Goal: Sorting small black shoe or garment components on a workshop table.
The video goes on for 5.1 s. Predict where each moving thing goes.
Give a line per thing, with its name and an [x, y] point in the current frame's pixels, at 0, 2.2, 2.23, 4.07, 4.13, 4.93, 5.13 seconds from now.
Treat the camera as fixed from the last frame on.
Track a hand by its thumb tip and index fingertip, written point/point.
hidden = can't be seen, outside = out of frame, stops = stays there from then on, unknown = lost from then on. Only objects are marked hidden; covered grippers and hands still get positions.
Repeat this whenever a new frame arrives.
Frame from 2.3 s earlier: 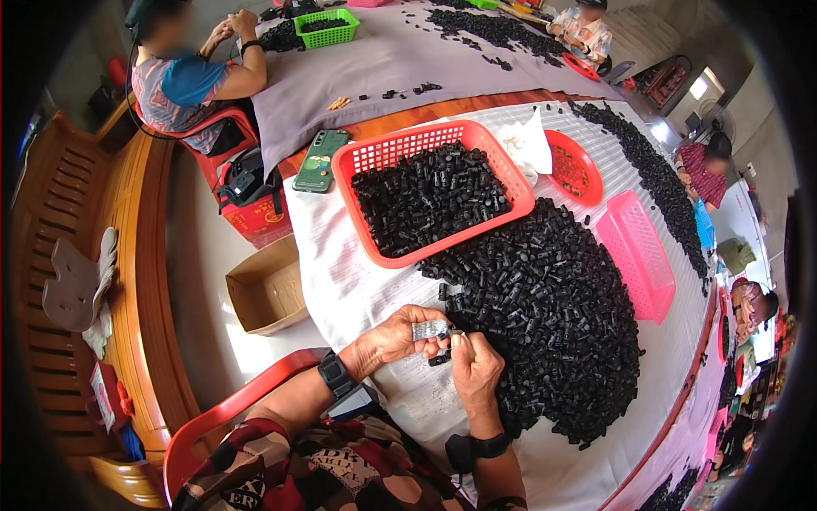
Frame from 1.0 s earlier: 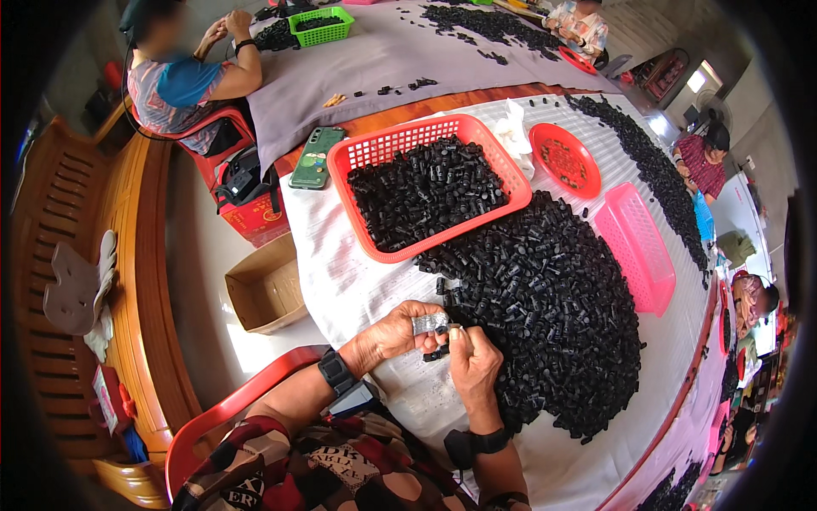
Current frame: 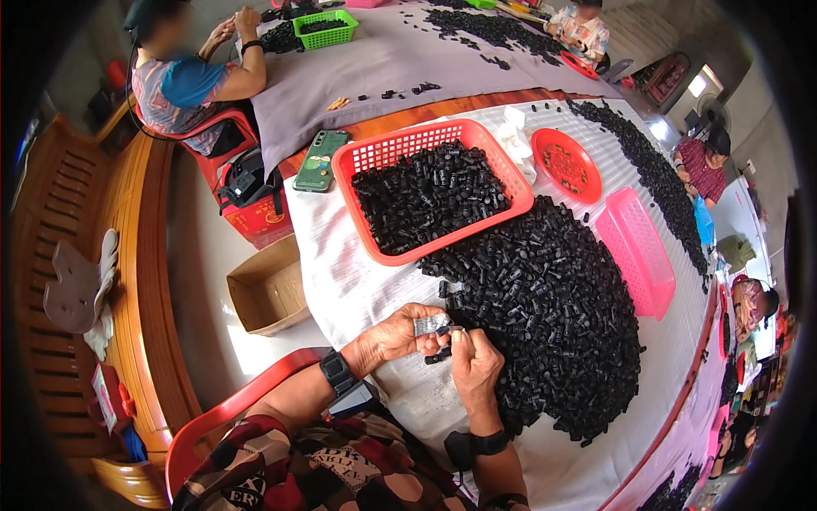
left hand: [441, 317]/[447, 330] [566, 416]/[594, 402] [565, 416]/[593, 402] [418, 303]/[428, 286] [421, 303]/[429, 287] [433, 316]/[451, 309] [433, 314]/[451, 308]

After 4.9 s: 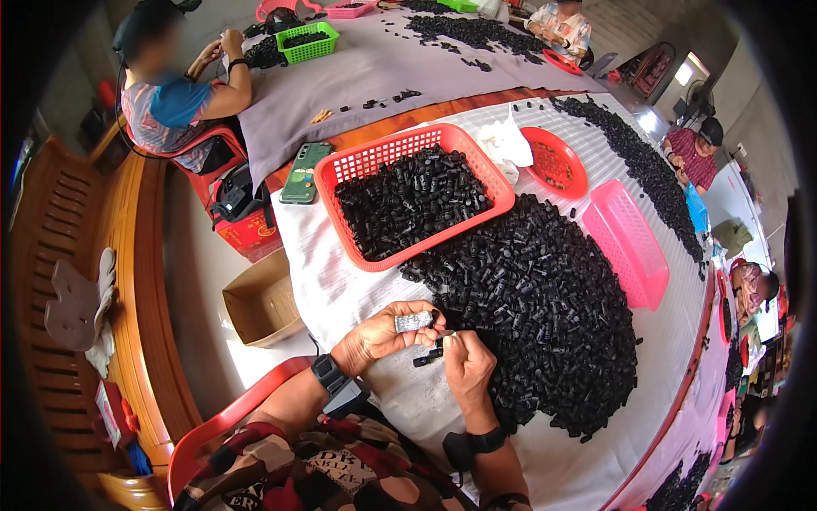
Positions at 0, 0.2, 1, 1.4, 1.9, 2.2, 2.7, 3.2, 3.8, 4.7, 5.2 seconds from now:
small black plastic piece: [434, 316] [435, 316] [435, 319] [435, 317] [435, 324] [432, 324] [436, 320] [438, 330] stops
left hand: [421, 319]/[438, 312] [420, 318]/[439, 311] [421, 318]/[442, 309] [422, 312]/[442, 306] [420, 322]/[437, 315] [420, 313]/[436, 312] [423, 311]/[441, 305] [424, 326]/[446, 323] stops

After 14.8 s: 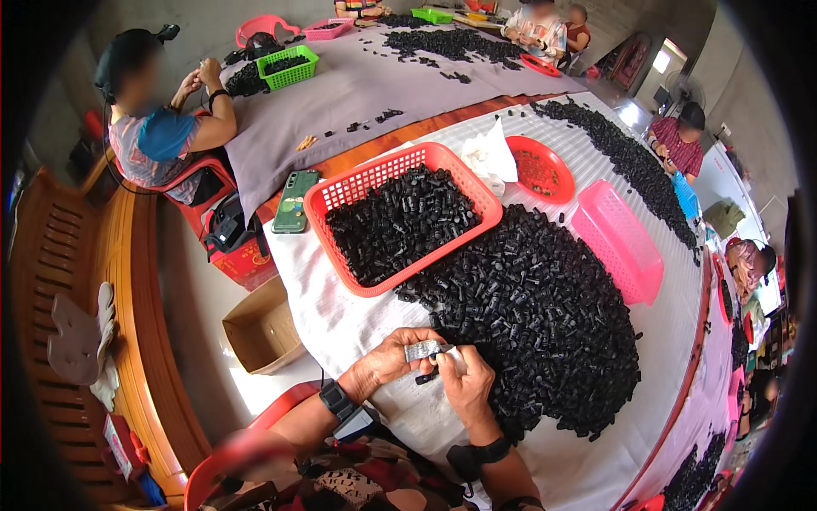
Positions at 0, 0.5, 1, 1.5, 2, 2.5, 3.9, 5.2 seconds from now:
small black plastic piece: hidden hidden hidden hidden hidden hidden [430, 327] [436, 343]
left hand: [429, 348]/[446, 346] [423, 350]/[432, 348] [385, 261]/[383, 244] [403, 338]/[422, 317] [423, 339]/[436, 319] [427, 343]/[434, 326] [416, 324]/[433, 325] [426, 334]/[441, 331]

